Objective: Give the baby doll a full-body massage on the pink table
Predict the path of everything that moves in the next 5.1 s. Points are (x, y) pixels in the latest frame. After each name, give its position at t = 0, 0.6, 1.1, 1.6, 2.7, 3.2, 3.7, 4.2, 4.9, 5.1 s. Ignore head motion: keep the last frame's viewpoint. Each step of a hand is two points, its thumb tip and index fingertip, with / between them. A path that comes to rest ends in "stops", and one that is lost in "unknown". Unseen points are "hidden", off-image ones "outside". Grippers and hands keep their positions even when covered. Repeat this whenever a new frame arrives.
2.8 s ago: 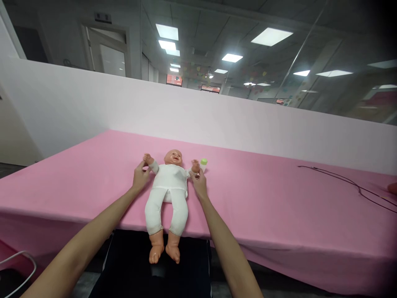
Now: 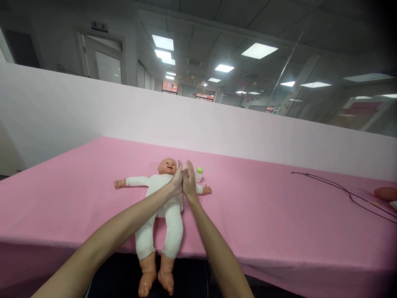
left hand: (189, 161)/(193, 161) (160, 167)/(165, 163) (148, 179)/(146, 174) (151, 181)/(151, 178) unknown
right hand: (184, 170)/(186, 162) (180, 178)/(181, 176) (187, 182)/(192, 181) (181, 185)/(182, 185) (190, 181)/(194, 179) (186, 174)/(185, 180) (185, 182)/(185, 177) (183, 184)/(182, 181) (185, 188)/(184, 183) (185, 190)/(185, 189)

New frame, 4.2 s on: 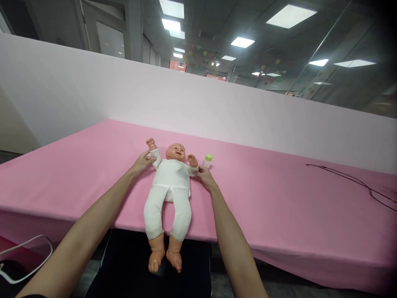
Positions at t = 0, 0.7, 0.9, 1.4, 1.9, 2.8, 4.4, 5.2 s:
right hand: (192, 171)/(190, 168) (193, 175)/(193, 170) (193, 177)/(194, 176) (191, 165)/(192, 171) (193, 173)/(194, 170) (195, 165)/(197, 161) (194, 173)/(192, 165) (192, 184)/(187, 177)

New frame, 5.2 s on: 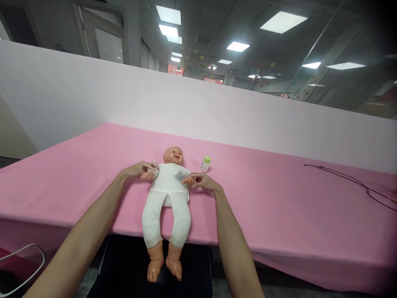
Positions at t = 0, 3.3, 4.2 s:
left hand: (152, 178)/(155, 172) (162, 151)/(168, 148) (170, 181)/(169, 172)
right hand: (191, 187)/(185, 180) (163, 167)/(169, 153) (167, 184)/(174, 172)

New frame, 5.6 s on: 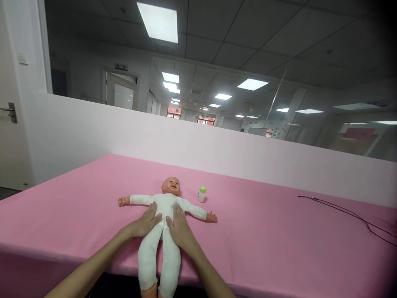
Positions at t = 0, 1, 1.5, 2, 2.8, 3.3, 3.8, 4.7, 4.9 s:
left hand: (161, 213)/(159, 202) (172, 204)/(169, 195) (144, 259)/(150, 237) outside (150, 209)/(154, 209) (123, 263)/(128, 259) (147, 215)/(150, 212) (150, 218)/(152, 214) (131, 263)/(136, 255)
right hand: (168, 215)/(175, 205) (168, 207)/(171, 197) unknown

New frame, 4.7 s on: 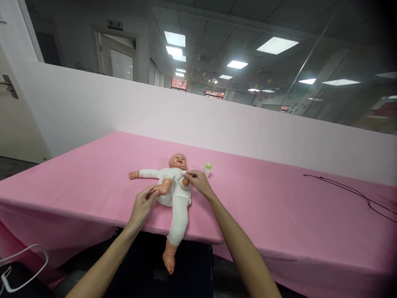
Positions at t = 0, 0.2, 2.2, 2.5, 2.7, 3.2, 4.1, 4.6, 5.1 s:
left hand: (159, 190)/(161, 186) (145, 224)/(149, 218) (144, 244)/(148, 238) (156, 201)/(158, 196) (160, 189)/(161, 184) (139, 234)/(144, 228) (144, 253)/(150, 244) (143, 199)/(143, 198) (147, 176)/(141, 177)
right hand: (185, 172)/(187, 180) (204, 167)/(206, 175) unknown

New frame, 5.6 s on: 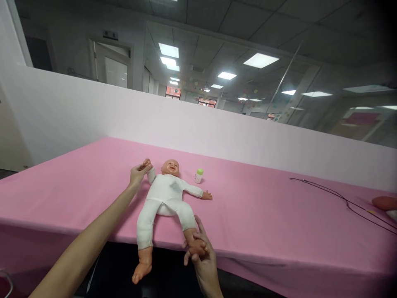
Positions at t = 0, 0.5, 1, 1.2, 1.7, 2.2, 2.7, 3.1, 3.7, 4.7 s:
left hand: (152, 165)/(149, 167) (164, 179)/(163, 177) (144, 167)/(145, 173) (162, 178)/(161, 174) (149, 169)/(150, 175) (164, 182)/(164, 179) (140, 166)/(142, 174) (165, 184)/(165, 181) (142, 166)/(144, 174) (151, 170)/(150, 175)
right hand: (191, 249)/(190, 234) (166, 198)/(165, 193) (177, 281)/(173, 255) (174, 214)/(173, 201) (179, 256)/(174, 233) (173, 208)/(172, 197) (171, 287)/(163, 260) (166, 207)/(170, 200) (179, 281)/(175, 250) (176, 256)/(176, 232)

